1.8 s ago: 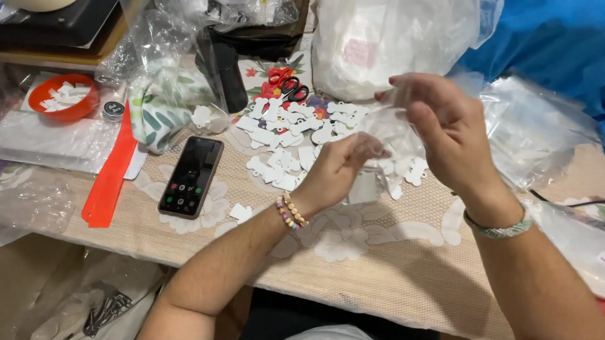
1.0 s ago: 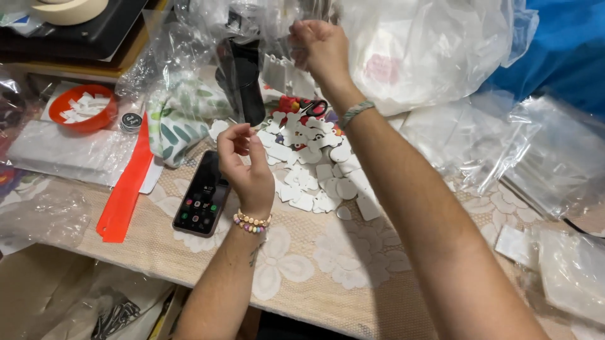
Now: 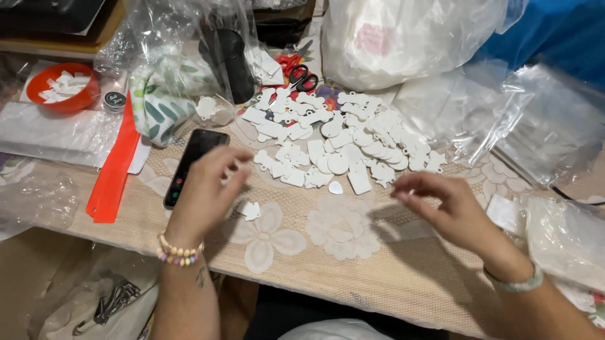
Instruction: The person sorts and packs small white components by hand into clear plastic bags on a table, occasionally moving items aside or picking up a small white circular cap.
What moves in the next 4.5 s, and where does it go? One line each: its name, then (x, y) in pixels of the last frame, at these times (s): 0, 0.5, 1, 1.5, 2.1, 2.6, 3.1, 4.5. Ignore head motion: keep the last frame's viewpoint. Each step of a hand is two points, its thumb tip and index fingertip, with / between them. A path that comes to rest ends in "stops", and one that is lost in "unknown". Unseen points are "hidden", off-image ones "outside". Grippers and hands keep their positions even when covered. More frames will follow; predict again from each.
clear plastic bag of small white pieces: (205, 93) (205, 93) (202, 85) (202, 86) (211, 47) (376, 192) (383, 207) (367, 197)
small white shaped tag: (249, 210) (247, 205) (108, 19) outside (216, 22) (331, 67) hidden hidden
left hand: (245, 173)/(254, 160) (254, 217)/(250, 189) (131, 24)/(143, 36) outside/(144, 8) outside/(66, 16) (295, 98)/(347, 114) (439, 178)/(367, 174) (406, 156)/(381, 131)
right hand: (401, 201)/(391, 186) (241, 117)/(223, 84) (189, 34)/outside (200, 23)/outside outside (406, 127)/(407, 127) (451, 137)/(448, 141) (427, 209)/(428, 204)

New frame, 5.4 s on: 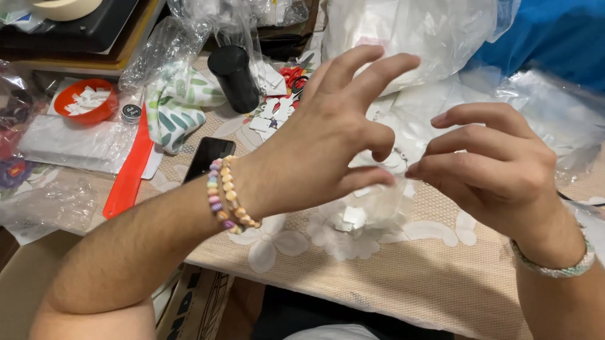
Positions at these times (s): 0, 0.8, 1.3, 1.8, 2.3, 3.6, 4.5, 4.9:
clear plastic bag of small white pieces: (371, 196) (299, 126) (215, 98) (213, 115) stops
white rectangular tag: (357, 182) (357, 182) (357, 182) (357, 182) (357, 177) (351, 245) (345, 245) (345, 245)
left hand: (397, 190)/(367, 167) (288, 87)/(289, 84) (193, 71)/(189, 69) (203, 62)/(149, 5) (310, 125)/(313, 113) (300, 129)/(307, 124) (290, 128)/(293, 125) (290, 129)/(293, 126)
right hand: (422, 168)/(417, 171) (394, 101)/(410, 92) (465, 143)/(475, 138) (402, 203)/(402, 195) (351, 187)/(364, 168) (347, 247)/(345, 237) (315, 161)/(317, 146) (312, 142)/(316, 134)

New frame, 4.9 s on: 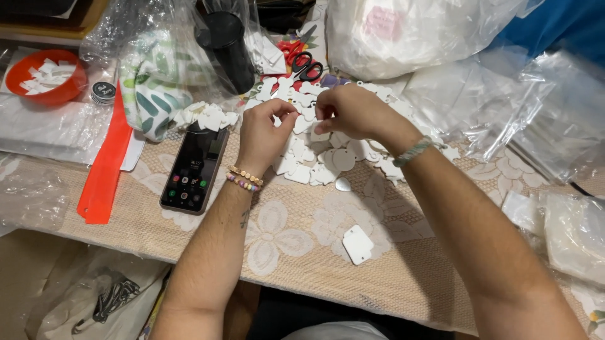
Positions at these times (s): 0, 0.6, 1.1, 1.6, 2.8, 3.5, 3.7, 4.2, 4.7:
white rectangular tag: (320, 133) (365, 241) (364, 239) (364, 239) (364, 239) hidden hidden hidden hidden
white rectangular tag: (298, 174) (298, 174) (298, 174) (302, 175) (376, 228) hidden hidden hidden hidden
white rectangular tag: hidden hidden hidden (277, 122) (277, 122) (277, 122) (277, 122) (277, 122) (303, 140)
left hand: (293, 116)/(297, 112) (291, 115)/(292, 113) (295, 122)/(297, 118) (295, 189)/(305, 168) (377, 235)/(385, 201) (378, 248)/(398, 199) (375, 242)/(392, 203) (370, 242)/(373, 214) (290, 121)/(290, 116)
right hand: (318, 131)/(322, 122) (358, 224)/(360, 214) (357, 158)/(344, 148) (321, 182)/(322, 155) (380, 233)/(376, 212) (382, 232)/(384, 214) (378, 235)/(383, 220) (380, 246)/(380, 222) (377, 237)/(375, 219)

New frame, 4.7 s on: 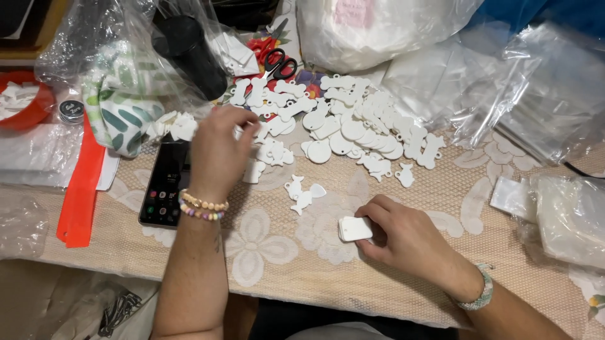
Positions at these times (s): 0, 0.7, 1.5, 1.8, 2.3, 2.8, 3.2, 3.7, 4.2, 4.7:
white rectangular tag: (275, 144) (320, 175) (352, 227) (352, 227) (352, 227) hidden hidden hidden hidden hidden
white rectangular tag: (231, 113) (231, 113) hidden hidden (357, 193) (353, 230) (352, 229) (351, 230) (351, 230) hidden
left hand: (259, 126)/(259, 120) (322, 181)/(321, 172) (235, 118)/(244, 107) (234, 120)/(237, 99) (351, 188)/(357, 168) (332, 168)/(335, 161) (253, 113)/(253, 106) (324, 131)/(322, 121) (316, 110)/(314, 109) (354, 233)/(354, 225)
right hand: (360, 239)/(357, 220) (364, 214)/(367, 195) (366, 211)/(364, 207) (368, 211)/(365, 209) (361, 218)/(368, 201) (358, 247)/(355, 224) (356, 248)/(353, 226) (356, 237)/(357, 216) (361, 225)/(361, 207) (353, 242)/(356, 215)

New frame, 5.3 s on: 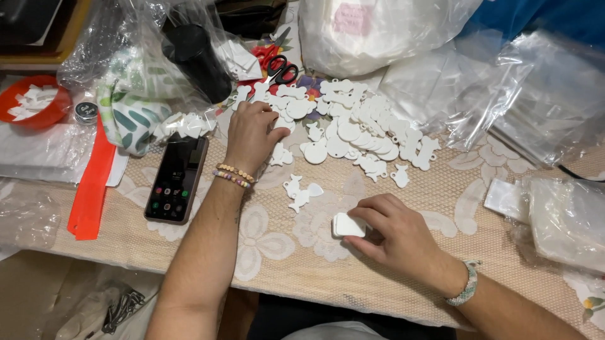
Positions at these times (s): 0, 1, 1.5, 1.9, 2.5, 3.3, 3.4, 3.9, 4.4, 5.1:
white rectangular tag: hidden (357, 204) (350, 225) (349, 223) (349, 223) (349, 223) (349, 223) (349, 223) hidden hidden
white rectangular tag: hidden hidden hidden hidden (268, 153) (273, 148) (271, 145) (350, 181) (362, 217) (352, 225)
left hand: (290, 131)/(274, 130) (353, 205)/(374, 188) (294, 120)/(297, 118) (230, 97)/(232, 104) (261, 169)/(237, 155) (272, 161)/(272, 141) (271, 163)/(263, 136) (342, 179)/(353, 166) (368, 211)/(361, 206) (248, 154)/(228, 152)
right hand: (345, 242)/(350, 215) (357, 218)/(366, 195) (346, 241)/(354, 214) (345, 241)/(351, 214) (346, 243)/(354, 207) (348, 242)/(356, 207) (348, 242)/(356, 207) (356, 227)/(378, 180) (354, 230)/(363, 199) (348, 241)/(349, 211)

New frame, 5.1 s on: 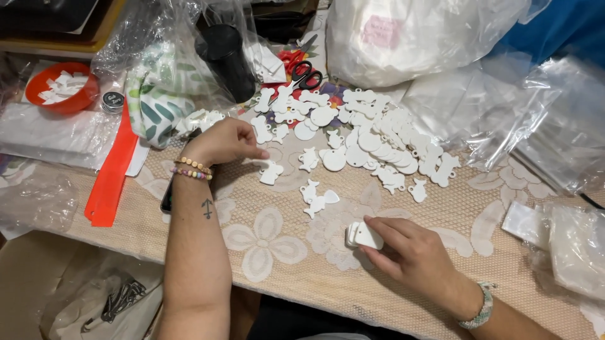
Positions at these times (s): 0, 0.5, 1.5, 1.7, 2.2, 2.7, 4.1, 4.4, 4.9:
clear plastic bag of small white pieces: (197, 102) (197, 102) (197, 102) (197, 102) (197, 99) (198, 60) (332, 210) (262, 129) (201, 85)
white rectangular tag: (369, 236) (368, 236) (414, 216) (422, 212) (379, 183) (312, 105) hidden hidden hidden
left hand: (269, 156)/(249, 153) (270, 157)/(253, 147) (283, 88)/(288, 79) (176, 4)/outside (172, 20)/(165, 18) outside (279, 142)/(284, 152) (191, 35)/(200, 55) (134, 3)/(125, 12)
right hand: (364, 252)/(368, 221) (359, 254)/(361, 220) (400, 225)/(402, 209) (409, 220)/(405, 205) (380, 192)/(380, 182) (318, 122)/(321, 102) (383, 141)/(391, 89) (393, 97)/(397, 70) (357, 151)/(352, 145)

